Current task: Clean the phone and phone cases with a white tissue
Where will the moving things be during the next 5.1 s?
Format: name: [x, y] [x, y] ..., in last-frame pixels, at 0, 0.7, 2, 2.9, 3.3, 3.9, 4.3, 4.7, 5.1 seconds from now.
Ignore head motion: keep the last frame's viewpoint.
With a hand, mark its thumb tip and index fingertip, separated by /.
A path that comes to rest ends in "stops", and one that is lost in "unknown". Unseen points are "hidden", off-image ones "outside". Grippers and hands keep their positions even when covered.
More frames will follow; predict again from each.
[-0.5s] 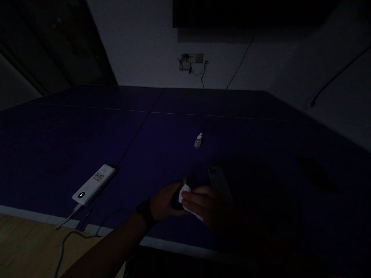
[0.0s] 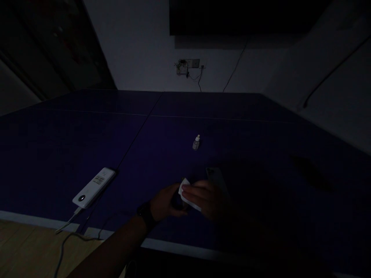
white tissue: [187, 195] [188, 205] [186, 173] [191, 184] [186, 187] [185, 186] [187, 218] [185, 184] [186, 213]
left hand: [187, 217]/[185, 188] [185, 215]/[185, 190] [186, 225]/[180, 176] [183, 237]/[179, 175] [184, 236]/[185, 178] [184, 234]/[185, 178] [182, 235]/[179, 176] [183, 236]/[186, 180] [181, 238]/[180, 176]
right hand: [194, 202]/[179, 195] [195, 211]/[181, 207] [182, 176]/[181, 175] [196, 190]/[183, 180] [192, 191]/[177, 184] [193, 190]/[177, 183] [198, 228]/[180, 218] [190, 188]/[176, 180] [196, 220]/[179, 211]

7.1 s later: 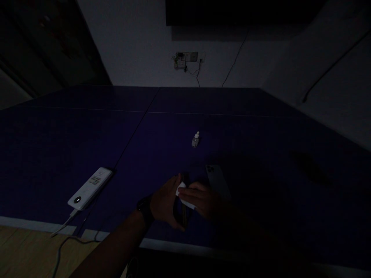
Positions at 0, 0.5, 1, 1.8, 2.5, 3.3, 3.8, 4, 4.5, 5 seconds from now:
white tissue: [184, 196] [183, 184] [185, 213] [187, 204] [186, 202] [183, 191] [193, 208] [190, 231] [189, 221] [186, 214]
patterned phone case: [183, 206] [183, 205] [183, 197] [182, 207] [183, 207] [182, 206] [182, 203] [184, 198] stops
left hand: [182, 236]/[181, 176] [183, 235]/[184, 177] [180, 239]/[180, 176] [181, 237]/[179, 176] [181, 238]/[181, 176] [183, 234]/[187, 180] [182, 236]/[179, 175] stops
right hand: [188, 202]/[178, 197] [189, 187]/[176, 183] [190, 221]/[177, 215] [193, 205]/[178, 200] [193, 202]/[178, 194] [192, 191]/[176, 179] [198, 218]/[179, 201] [195, 236]/[176, 228] [197, 222]/[177, 213] [195, 215]/[177, 208]

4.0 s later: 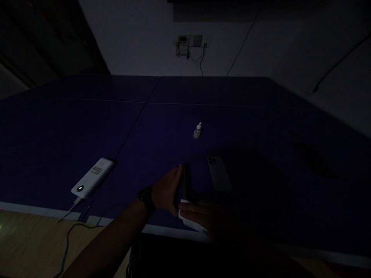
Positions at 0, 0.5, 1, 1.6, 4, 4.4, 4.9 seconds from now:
white tissue: [190, 219] [189, 210] [187, 203] [197, 194] [199, 223] [200, 198] [200, 208]
patterned phone case: [184, 188] [184, 187] [183, 186] [186, 190] [197, 204] [196, 210] [195, 214]
left hand: [182, 223]/[180, 165] [182, 220]/[181, 166] [181, 222]/[181, 166] [183, 213]/[179, 163] [204, 223]/[199, 195] [208, 235]/[197, 192] [208, 235]/[199, 196]
right hand: [195, 223]/[177, 216] [198, 210]/[178, 202] [196, 204]/[177, 197] [188, 213]/[186, 181] [210, 237]/[191, 224] [207, 202]/[190, 186] [209, 213]/[192, 197]

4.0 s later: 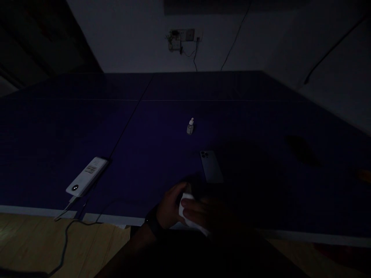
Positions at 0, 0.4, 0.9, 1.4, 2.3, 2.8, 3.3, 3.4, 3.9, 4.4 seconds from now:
white tissue: [189, 213] [190, 190] [190, 199] [186, 222] [204, 176] [192, 171] [199, 161] [198, 162] [189, 177] [190, 174]
patterned phone case: [189, 197] [188, 202] [187, 206] [188, 200] [186, 194] [179, 188] [181, 187] stops
left hand: [196, 214]/[191, 188] [200, 224]/[190, 186] [199, 224]/[192, 189] [193, 211]/[192, 186] [176, 184]/[193, 185] [184, 220]/[170, 171] [184, 220]/[175, 172] [184, 218]/[172, 170] [182, 217]/[176, 165] [185, 215]/[178, 165]
right hand: [199, 226]/[181, 214] [197, 194]/[180, 179] [198, 203]/[182, 190] [197, 241]/[182, 230] [195, 177]/[193, 174] [189, 173]/[182, 168] [201, 167]/[195, 157] [202, 168]/[195, 159] [198, 184]/[186, 174] [196, 180]/[185, 171]

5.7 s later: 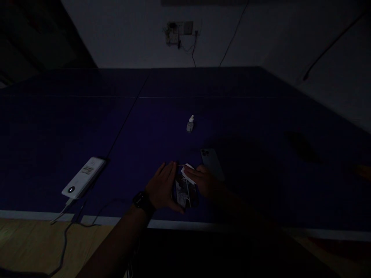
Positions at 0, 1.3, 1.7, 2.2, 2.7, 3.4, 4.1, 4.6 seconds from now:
white tissue: [188, 174] [185, 180] [181, 177] [187, 169] [190, 170] [194, 186] [189, 176] [189, 178]
right hand: [193, 177]/[183, 171] [191, 184]/[181, 177] [186, 183]/[177, 175] [191, 177]/[182, 169] [194, 180]/[184, 174] [204, 192]/[188, 181] [197, 185]/[186, 174] [196, 185]/[184, 176]

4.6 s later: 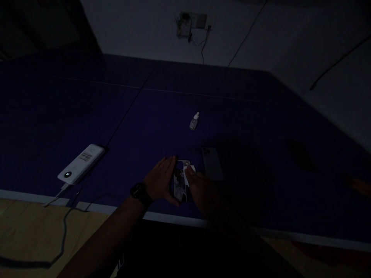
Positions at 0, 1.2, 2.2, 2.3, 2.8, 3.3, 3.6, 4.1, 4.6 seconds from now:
white tissue: [188, 175] [192, 175] [179, 185] [178, 181] [178, 179] [182, 190] [188, 180] [189, 176] [195, 201]
left hand: [181, 207]/[178, 158] [182, 206]/[178, 158] [178, 199]/[178, 158] [178, 198]/[178, 159] [178, 193]/[178, 159] [181, 203]/[178, 159] [181, 205]/[179, 159] stops
right hand: [194, 182]/[184, 172] [197, 174]/[185, 176] [180, 196]/[174, 184] [178, 192]/[174, 181] [175, 191]/[173, 182] [186, 199]/[180, 186] [192, 192]/[183, 179] [193, 186]/[187, 172] [204, 216]/[189, 199]

